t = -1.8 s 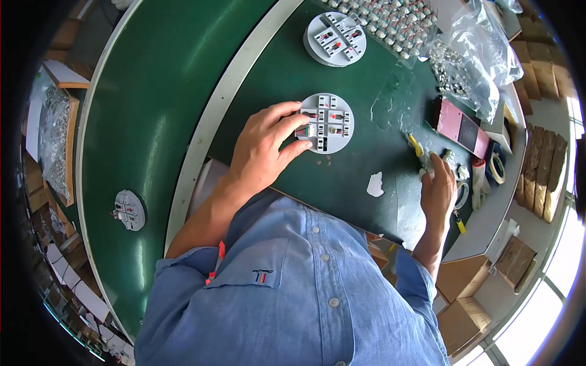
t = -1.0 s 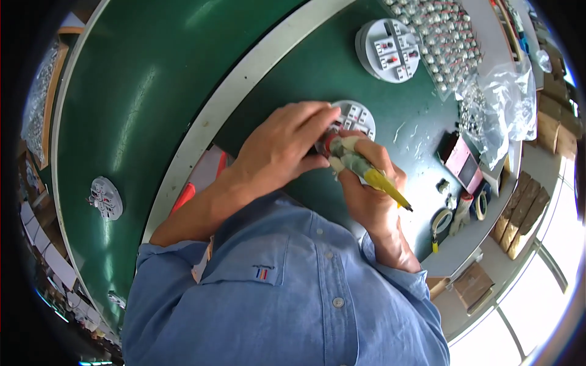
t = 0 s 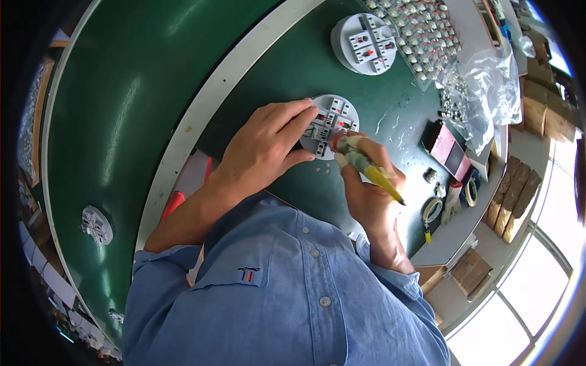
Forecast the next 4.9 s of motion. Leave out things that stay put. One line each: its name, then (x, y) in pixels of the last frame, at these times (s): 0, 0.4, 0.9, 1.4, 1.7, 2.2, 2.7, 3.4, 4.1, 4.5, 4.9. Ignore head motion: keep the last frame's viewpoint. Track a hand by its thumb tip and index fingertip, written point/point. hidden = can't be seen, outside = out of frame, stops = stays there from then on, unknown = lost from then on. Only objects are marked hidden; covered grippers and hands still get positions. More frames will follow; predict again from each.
round grey plastic socket plate: (328, 127) (328, 125) (327, 124) (328, 121) (330, 123) (344, 158) (342, 154) (341, 153) (258, 24) (177, 8) (177, 8)
round grey plastic socket plate: hidden outside outside outside outside outside outside outside outside (122, 55) (122, 80)
glue tube with yellow nozzle: (363, 165) (406, 158) (426, 161) stops
left hand: (304, 152)/(314, 109) (303, 148)/(315, 108) (301, 147)/(313, 106) (297, 146)/(309, 107) (300, 144)/(314, 108) (322, 137)/(316, 134) (318, 136)/(311, 131) (314, 132)/(308, 128) (263, 67)/(256, 35) (134, 33)/(121, 21) (99, 76)/(101, 74)
right hand: (339, 163)/(344, 140) (394, 167)/(406, 149) (344, 141)/(335, 123) (335, 148)/(337, 122) (335, 145)/(336, 119) (366, 133)/(349, 134) (378, 130)/(348, 131) (385, 132)/(346, 133) (387, 126)/(359, 121) (385, 128)/(355, 124) (358, 128)/(335, 126)

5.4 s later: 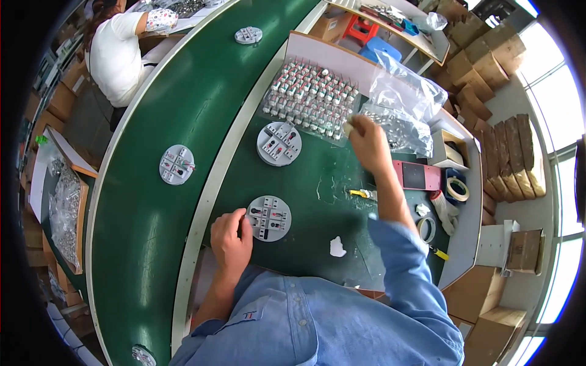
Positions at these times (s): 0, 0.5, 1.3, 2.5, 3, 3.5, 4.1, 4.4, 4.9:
round grey plastic socket plate: (268, 219) (272, 222) (278, 225) (277, 223) (275, 223) (273, 212) (287, 214) stops
glue tube with yellow nozzle: (368, 194) (368, 194) (368, 194) (368, 194) (389, 191) (281, 239) (357, 211) stops
small white component with wires: hidden (353, 104) (308, 204) (267, 234) (272, 232) (273, 230) (275, 227) (274, 229) (281, 227)
left hand: (247, 223)/(244, 212) (279, 233)/(263, 205) (279, 248)/(263, 205) (270, 243)/(266, 225) (270, 246)/(267, 220) (275, 242)/(270, 211) (285, 245)/(275, 209) (285, 241)/(273, 209) (290, 238)/(279, 208)
right hand: (349, 130)/(350, 124) (349, 104)/(354, 91) (312, 212)/(306, 195) (392, 209)/(391, 185) (378, 215)/(385, 188) (278, 242)/(268, 226) (382, 214)/(383, 206) (390, 137)/(391, 130) (395, 127)/(398, 127)

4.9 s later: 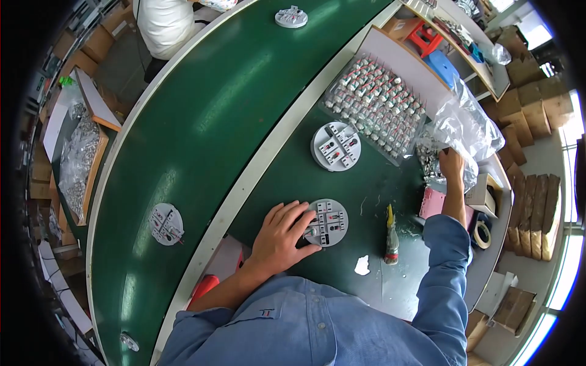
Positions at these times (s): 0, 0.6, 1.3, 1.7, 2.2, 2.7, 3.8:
glue tube with yellow nozzle: (392, 238) (392, 238) (392, 238) (392, 238) (400, 236) (346, 243) (397, 210)
small metal part: hidden (361, 218) (333, 228) (332, 226) (332, 226) hidden hidden
right hand: (440, 152)/(443, 151) (369, 224)/(364, 210) (340, 234)/(335, 225) (361, 235)/(360, 220) (386, 240)/(399, 223) (334, 242)/(336, 226) (335, 238)/(335, 223)

